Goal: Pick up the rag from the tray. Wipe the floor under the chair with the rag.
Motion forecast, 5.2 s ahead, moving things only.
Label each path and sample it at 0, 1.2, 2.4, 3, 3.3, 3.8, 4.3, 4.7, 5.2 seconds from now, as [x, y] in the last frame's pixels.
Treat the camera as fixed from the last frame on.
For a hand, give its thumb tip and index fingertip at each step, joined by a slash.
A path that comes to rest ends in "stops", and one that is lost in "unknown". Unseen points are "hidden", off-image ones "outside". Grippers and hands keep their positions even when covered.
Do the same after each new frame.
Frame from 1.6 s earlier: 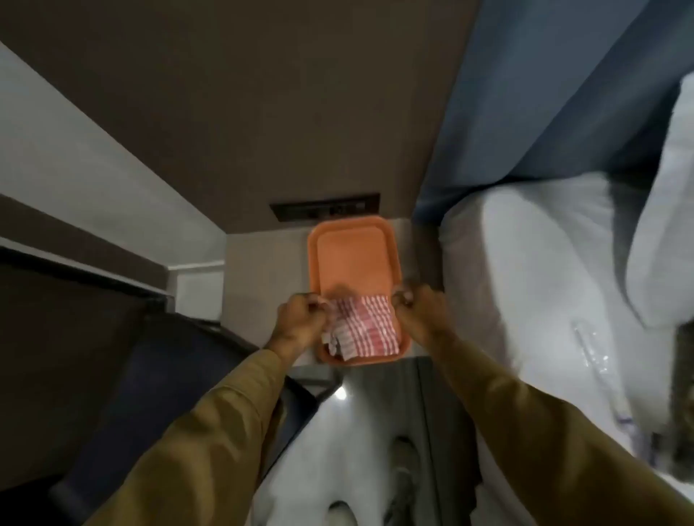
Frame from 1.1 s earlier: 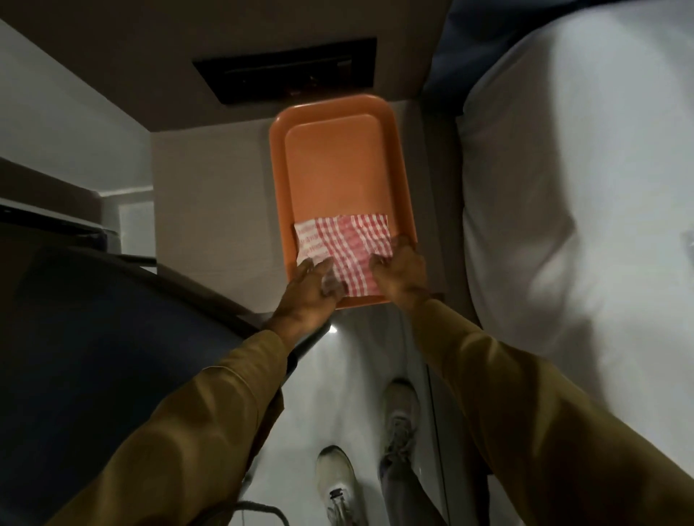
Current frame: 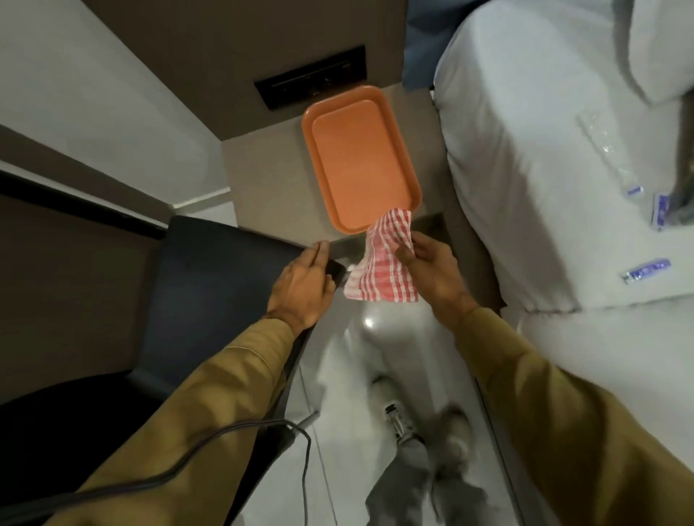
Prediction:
red and white checkered rag: [384, 262] [359, 461] [303, 425] [313, 423] [309, 428] [315, 419] [307, 419] [316, 422] [314, 419]
left hand: [328, 277]/[321, 239] [318, 381]/[316, 339] [316, 371]/[313, 340] [315, 370]/[309, 338] [316, 369]/[312, 338] stops
right hand: [396, 246]/[391, 242] [373, 452]/[370, 440] [294, 451]/[299, 433] [312, 425]/[316, 417] [299, 448]/[301, 433] [312, 426]/[309, 423] [302, 445]/[305, 431] [313, 432]/[308, 426] [309, 435]/[306, 423]

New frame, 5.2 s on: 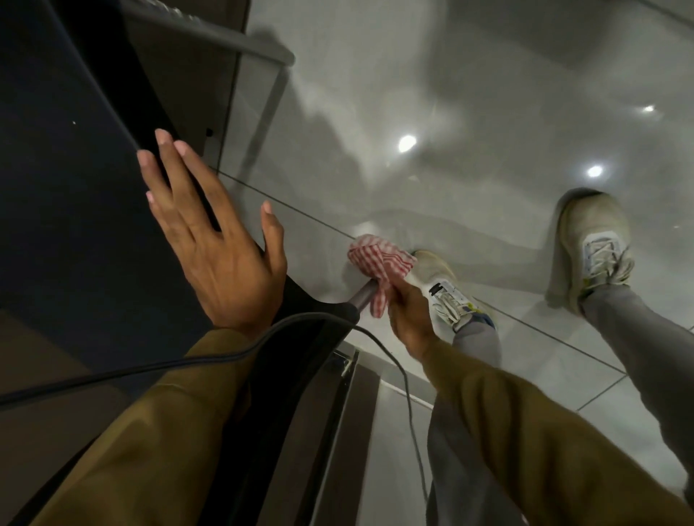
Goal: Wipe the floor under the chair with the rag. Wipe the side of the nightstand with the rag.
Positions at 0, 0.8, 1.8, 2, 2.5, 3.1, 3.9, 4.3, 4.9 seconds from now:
red and white checkered rag: [380, 264] [385, 260] [377, 269] [355, 278] [370, 150] outside outside outside outside
left hand: [251, 199]/[167, 156] [255, 200]/[173, 157] [253, 199]/[172, 150] [255, 196]/[175, 145] [93, 22]/outside outside outside outside outside
right hand: [391, 284]/[375, 276] [392, 272]/[393, 273] [386, 293]/[376, 285] [372, 306]/[360, 299] [391, 176]/[367, 159] outside [217, 21]/[218, 20] [184, 19]/[174, 4] outside

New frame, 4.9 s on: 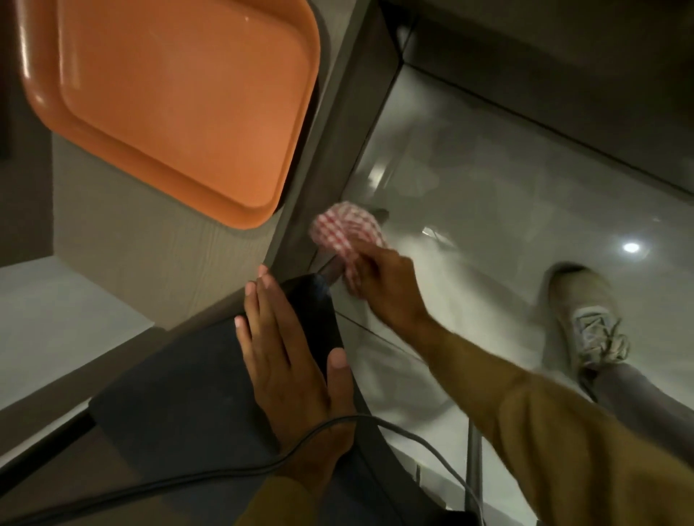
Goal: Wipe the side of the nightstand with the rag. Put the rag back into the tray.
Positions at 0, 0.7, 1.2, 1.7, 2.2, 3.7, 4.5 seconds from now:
red and white checkered rag: [347, 233] [365, 225] [356, 229] [350, 227] [365, 219] [333, 262] [120, 94]
left hand: [332, 335]/[264, 282] [338, 336]/[271, 280] [340, 333]/[272, 280] [335, 333]/[266, 280] [327, 332]/[272, 277] [217, 300]/[239, 249] [137, 184]/[53, 171]
right hand: [354, 254]/[340, 237] [367, 243]/[356, 226] [363, 256]/[360, 236] [354, 260]/[342, 246] [374, 231]/[365, 221] [372, 198]/[319, 237] outside

